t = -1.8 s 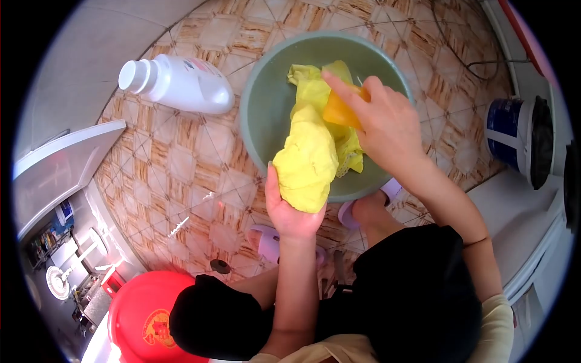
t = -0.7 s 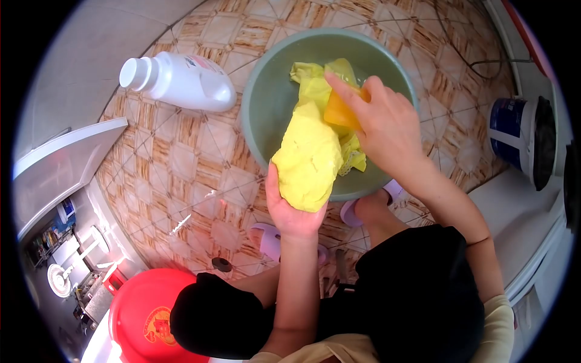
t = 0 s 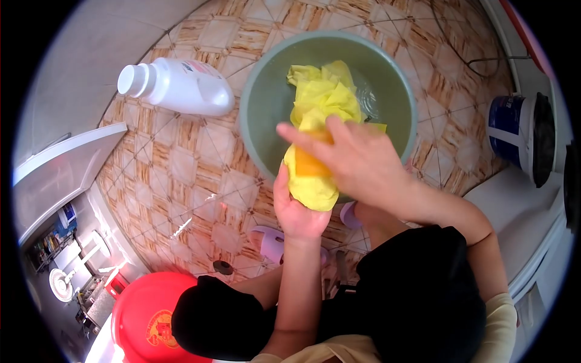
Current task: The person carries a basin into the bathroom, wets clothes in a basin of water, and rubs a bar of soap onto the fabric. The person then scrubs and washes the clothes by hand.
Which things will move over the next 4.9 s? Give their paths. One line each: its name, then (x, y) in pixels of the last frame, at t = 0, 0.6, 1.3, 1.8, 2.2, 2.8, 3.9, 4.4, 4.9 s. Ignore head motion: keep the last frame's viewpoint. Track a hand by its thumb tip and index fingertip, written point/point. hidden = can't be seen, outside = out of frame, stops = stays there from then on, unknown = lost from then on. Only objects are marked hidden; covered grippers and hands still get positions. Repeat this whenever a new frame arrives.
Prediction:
yellow garment: (318, 120) (317, 149) (317, 143) (306, 141) (299, 136) (282, 150) (266, 156) (272, 195) (324, 266)
orange soap bar: (314, 155) (330, 123) (334, 114) (325, 134) (367, 57) hidden hidden hidden hidden
green plastic basin: (328, 116) (328, 116) (328, 116) (328, 116) (328, 116) (328, 116) (328, 116) (335, 109) (319, 145)
left hand: (281, 167)/(308, 139) (285, 165)/(308, 139) (280, 167)/(305, 142) (271, 169)/(293, 142) (250, 170)/(269, 138) (260, 166)/(278, 138) (243, 167)/(260, 138) (223, 207)/(240, 179) (252, 275)/(275, 251)
right hand: (331, 156)/(294, 131) (347, 125)/(319, 97) (345, 130)/(315, 103) (342, 137)/(308, 112) (363, 82)/(346, 52) unknown

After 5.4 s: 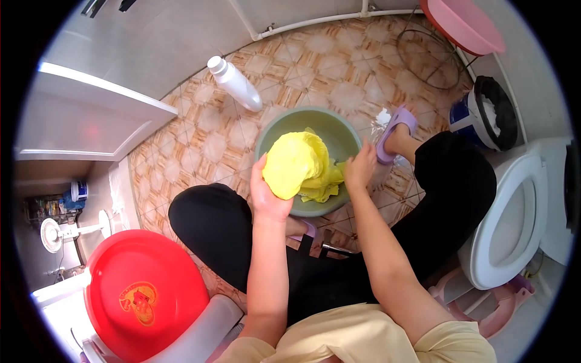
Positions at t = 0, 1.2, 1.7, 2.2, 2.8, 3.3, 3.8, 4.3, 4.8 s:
yellow garment: (302, 165) (292, 151) (299, 145) (297, 149) (305, 153) (301, 157) (301, 150) stops
left hand: (264, 156)/(282, 145) (278, 165)/(292, 156) (291, 157)/(296, 160) (294, 156)/(301, 157) (286, 161)/(295, 160) (283, 150)/(294, 146) (278, 174)/(289, 166) (281, 169)/(295, 169) (280, 165)/(297, 161)
right hand: (357, 151)/(370, 135) (296, 155)/(307, 165) (284, 159)/(292, 167) (288, 153)/(299, 166) (276, 172)/(288, 181) (316, 123)/(306, 135) (277, 164)/(287, 175) (277, 161)/(288, 173) (287, 153)/(297, 167)

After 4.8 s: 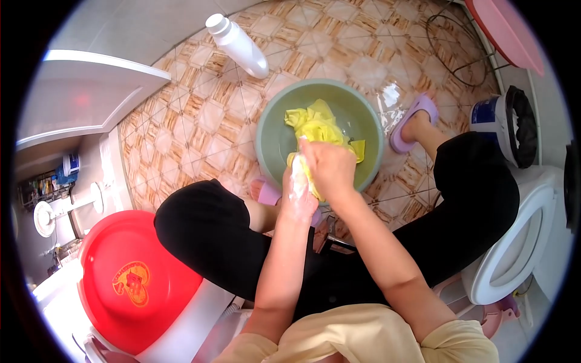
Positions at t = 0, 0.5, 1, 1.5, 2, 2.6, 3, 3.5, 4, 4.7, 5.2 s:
right hand: (302, 142)/(313, 159) (300, 147)/(311, 160) (303, 147)/(311, 159) (304, 139)/(315, 153) (304, 143)/(314, 155) (282, 166)/(296, 176) (306, 140)/(314, 154) (301, 145)/(310, 159) (291, 154)/(301, 165) (276, 170)/(292, 180) (299, 143)/(307, 159)

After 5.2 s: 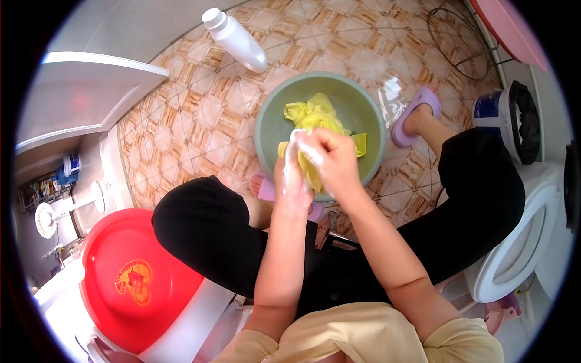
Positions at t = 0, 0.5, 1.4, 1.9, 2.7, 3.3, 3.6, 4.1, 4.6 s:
yellow garment: (314, 127) (314, 153) (313, 150) (312, 147) (323, 137) (306, 131) (308, 136) (319, 140) (321, 137)
left hand: (290, 139)/(305, 133) (297, 142)/(315, 138) (275, 137)/(284, 137) (277, 133)/(287, 129) (297, 147)/(308, 147) (286, 144)/(302, 133) (291, 147)/(305, 144) (290, 151)/(302, 149) (295, 148)/(309, 145)
right hand: (298, 138)/(306, 155) (307, 126)/(319, 139) (344, 111)/(330, 111) (341, 111)/(328, 114) (292, 160)/(305, 174) (286, 150)/(307, 164) (292, 155)/(312, 169) (285, 171)/(300, 184) (285, 173)/(299, 185)

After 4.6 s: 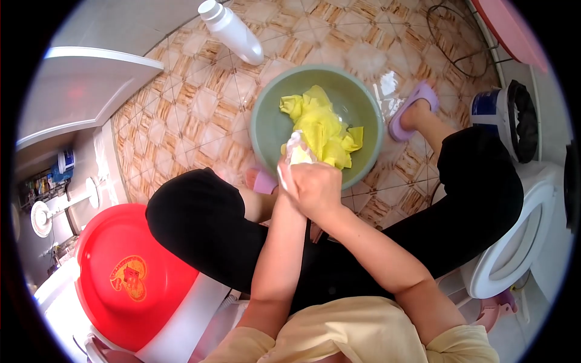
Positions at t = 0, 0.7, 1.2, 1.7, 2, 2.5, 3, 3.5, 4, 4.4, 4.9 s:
yellow garment: (319, 130) (311, 131) (314, 145) (305, 141) (303, 139) (314, 126) (322, 130) (319, 127) (315, 128) (326, 132) (325, 129)
left hand: (292, 140)/(306, 137) (296, 137)/(308, 135) (276, 128)/(302, 120) (278, 128)/(285, 123) (284, 137)/(292, 134) (304, 141)/(317, 141) (290, 154)/(307, 153) (299, 152)/(315, 151) (296, 147)/(313, 150) (298, 155)/(316, 149) (299, 148)/(313, 145)
right hand: (283, 166)/(297, 179) (310, 139)/(318, 156) (348, 110)/(350, 117) (324, 127)/(323, 135) (304, 144)/(310, 152) (303, 140)/(312, 158) (292, 157)/(305, 168) (304, 140)/(315, 160) (310, 134)/(317, 155) (299, 147)/(309, 167) (302, 150)/(308, 163)

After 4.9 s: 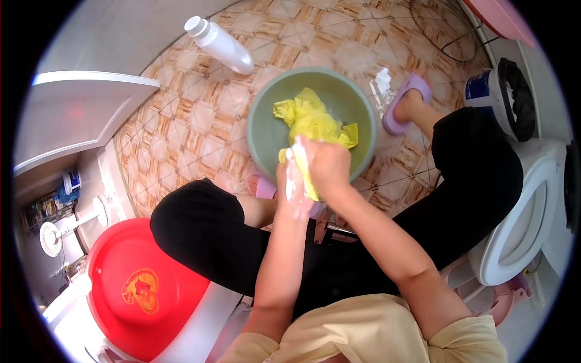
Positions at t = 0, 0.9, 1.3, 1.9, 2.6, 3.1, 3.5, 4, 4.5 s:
left hand: (291, 150)/(304, 145) (290, 149)/(299, 144) (297, 145)/(308, 141) (293, 141)/(309, 144) (293, 150)/(307, 144) (286, 155)/(302, 147) (294, 146)/(310, 142) (294, 148)/(310, 144) (281, 158)/(300, 152)
right hand: (291, 151)/(300, 162) (280, 155)/(290, 162) (293, 145)/(304, 155) (297, 136)/(305, 152) (281, 152)/(290, 160) (269, 167)/(287, 176) (298, 131)/(308, 147) (283, 153)/(290, 163) (271, 170)/(286, 177)

